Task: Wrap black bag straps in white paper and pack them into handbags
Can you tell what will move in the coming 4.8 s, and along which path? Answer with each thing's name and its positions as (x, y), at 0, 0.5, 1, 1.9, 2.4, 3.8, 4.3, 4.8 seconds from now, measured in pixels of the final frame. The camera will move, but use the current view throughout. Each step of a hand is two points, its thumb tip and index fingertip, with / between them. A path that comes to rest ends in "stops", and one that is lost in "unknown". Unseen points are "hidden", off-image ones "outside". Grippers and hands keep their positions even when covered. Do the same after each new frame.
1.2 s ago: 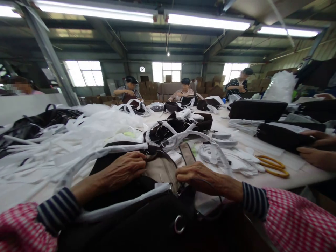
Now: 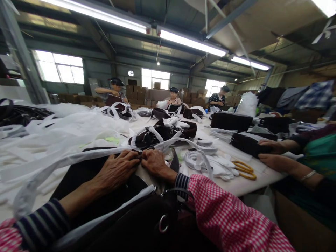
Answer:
black handbag with white-wrapped handles: (118, 209) (117, 198) (116, 199) (111, 202) (110, 203) (110, 210) (109, 218) (105, 214)
small light green tag: hidden hidden hidden (174, 160) (174, 156) (145, 163) (146, 171) (147, 179)
left hand: (134, 166)/(140, 164) (143, 171)/(146, 167) (148, 167)/(144, 170) (145, 166)/(143, 171) (146, 165)/(143, 169) (140, 188)/(146, 194) (144, 192)/(147, 198) (120, 196)/(140, 192)
right hand: (143, 161)/(142, 160) (146, 170)/(146, 171) (180, 159)/(174, 159) (179, 160)/(178, 162) (181, 160)/(180, 162) (143, 164)/(147, 167) unknown

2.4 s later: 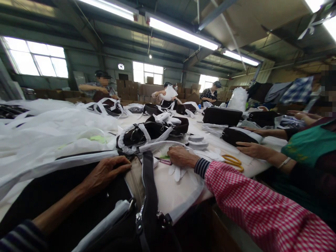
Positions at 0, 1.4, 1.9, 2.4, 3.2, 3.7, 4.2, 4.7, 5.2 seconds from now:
black handbag with white-wrapped handles: (92, 209) (89, 218) (86, 226) (82, 223) (78, 224) (80, 225) (84, 220) (82, 232) (91, 211)
small light green tag: (165, 153) (132, 163) (132, 171) (133, 180) (130, 180) (128, 182) hidden hidden hidden
left hand: (133, 164)/(131, 169) (125, 190)/(132, 195) (130, 194)/(133, 199) (103, 200)/(126, 194) (95, 208)/(122, 201) (87, 212)/(121, 203) (95, 204)/(123, 196) (128, 187)/(126, 197) (127, 162)/(123, 170)
right hand: (172, 157)/(171, 159) (130, 164)/(134, 166) unknown

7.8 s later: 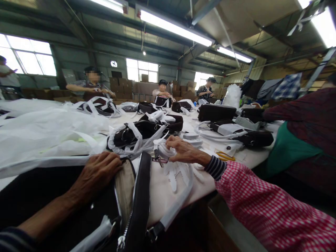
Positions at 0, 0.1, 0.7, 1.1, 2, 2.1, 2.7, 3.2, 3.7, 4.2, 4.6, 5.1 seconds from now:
black handbag with white-wrapped handles: (79, 213) (79, 214) (87, 211) (89, 207) (84, 213) (86, 213) (84, 218) (79, 238) stops
coiled strap wrapped in white paper: (165, 148) (164, 145) (164, 180) (164, 180) (164, 180) (164, 180) (164, 180) (163, 180) (161, 180) (157, 180) (154, 178) (158, 177)
right hand: (171, 159)/(170, 154) (169, 156)/(171, 150) (160, 162)/(166, 165) (166, 153)/(166, 151) (181, 155)/(184, 160) (189, 159)/(193, 165) (170, 151)/(168, 153) (169, 178)/(172, 184) (164, 179)/(164, 186) (140, 200)/(145, 201) (139, 190)/(143, 193) (154, 196)/(159, 201)

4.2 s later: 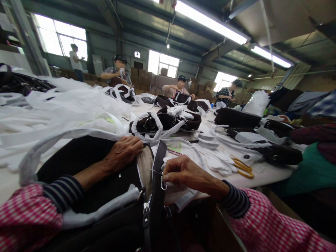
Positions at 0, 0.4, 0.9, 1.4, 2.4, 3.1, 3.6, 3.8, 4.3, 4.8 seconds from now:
black handbag with white-wrapped handles: (108, 196) (108, 197) (108, 196) (109, 193) (110, 191) (110, 188) stops
coiled strap wrapped in white paper: (174, 169) (171, 166) (174, 166) (171, 165) (169, 168) (168, 171) (169, 171) (168, 170) stops
left hand: (141, 148)/(140, 151) (141, 147)/(139, 150) (140, 147)/(139, 151) (141, 146)/(136, 150) (136, 147)/(133, 150) (137, 146)/(133, 150) (137, 146)/(134, 150) (139, 146)/(134, 150) (141, 144)/(133, 149) (136, 148)/(139, 151)
right hand: (162, 180)/(166, 182) (161, 172)/(164, 175) (173, 181)/(177, 186) (163, 170)/(157, 162) (148, 150)/(148, 155) (148, 151)/(148, 155) (147, 151)/(147, 154) (146, 149)/(146, 152) (142, 150)/(141, 150) (143, 149)/(143, 152)

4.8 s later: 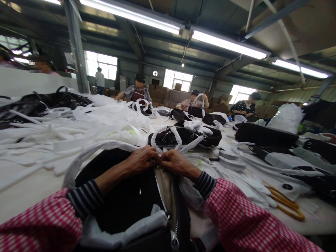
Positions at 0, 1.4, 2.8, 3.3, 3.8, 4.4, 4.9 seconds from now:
black handbag with white-wrapped handles: (132, 203) (134, 202) (134, 202) (134, 202) (134, 202) (134, 202) (130, 215)
coiled strap wrapped in white paper: (190, 192) (191, 193) (191, 193) (191, 193) (191, 193) (191, 193) (204, 194)
left hand: (156, 163)/(158, 165) (167, 157)/(163, 158) (166, 160)/(165, 161) (164, 157)/(163, 163) (163, 158)/(162, 163) (164, 160)/(162, 164) (156, 186)/(170, 197)
right hand: (163, 164)/(162, 167) (169, 151)/(170, 154) (166, 153)/(168, 158) (164, 154)/(167, 159) (163, 155)/(165, 160) (161, 157)/(165, 161) (199, 195)/(199, 190)

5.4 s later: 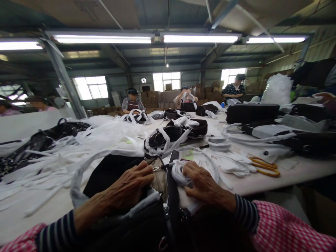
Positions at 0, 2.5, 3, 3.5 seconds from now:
black handbag with white-wrapped handles: (131, 203) (125, 199) (123, 201) (103, 96)
coiled strap wrapped in white paper: (183, 173) (155, 183) (148, 177) hidden
right hand: (190, 185)/(185, 179) (169, 180)/(175, 185) (153, 191)/(155, 192) (120, 91)/(123, 90)

